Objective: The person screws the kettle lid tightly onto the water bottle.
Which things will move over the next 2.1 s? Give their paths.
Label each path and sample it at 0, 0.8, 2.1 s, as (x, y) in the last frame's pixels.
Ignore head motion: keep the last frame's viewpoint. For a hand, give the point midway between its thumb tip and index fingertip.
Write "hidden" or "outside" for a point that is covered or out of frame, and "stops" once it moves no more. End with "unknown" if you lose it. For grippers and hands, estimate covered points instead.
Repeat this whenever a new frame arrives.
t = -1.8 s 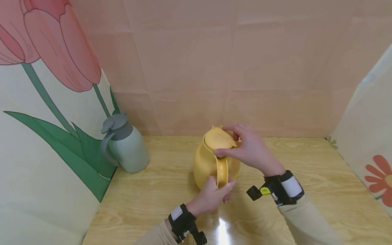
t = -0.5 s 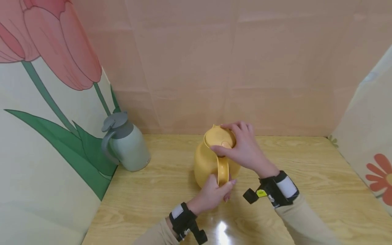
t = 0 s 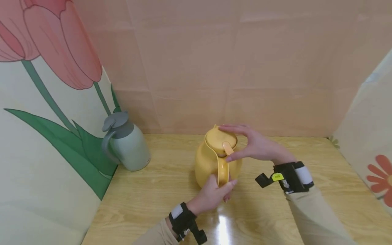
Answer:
right hand: (234, 143) (221, 142) unknown

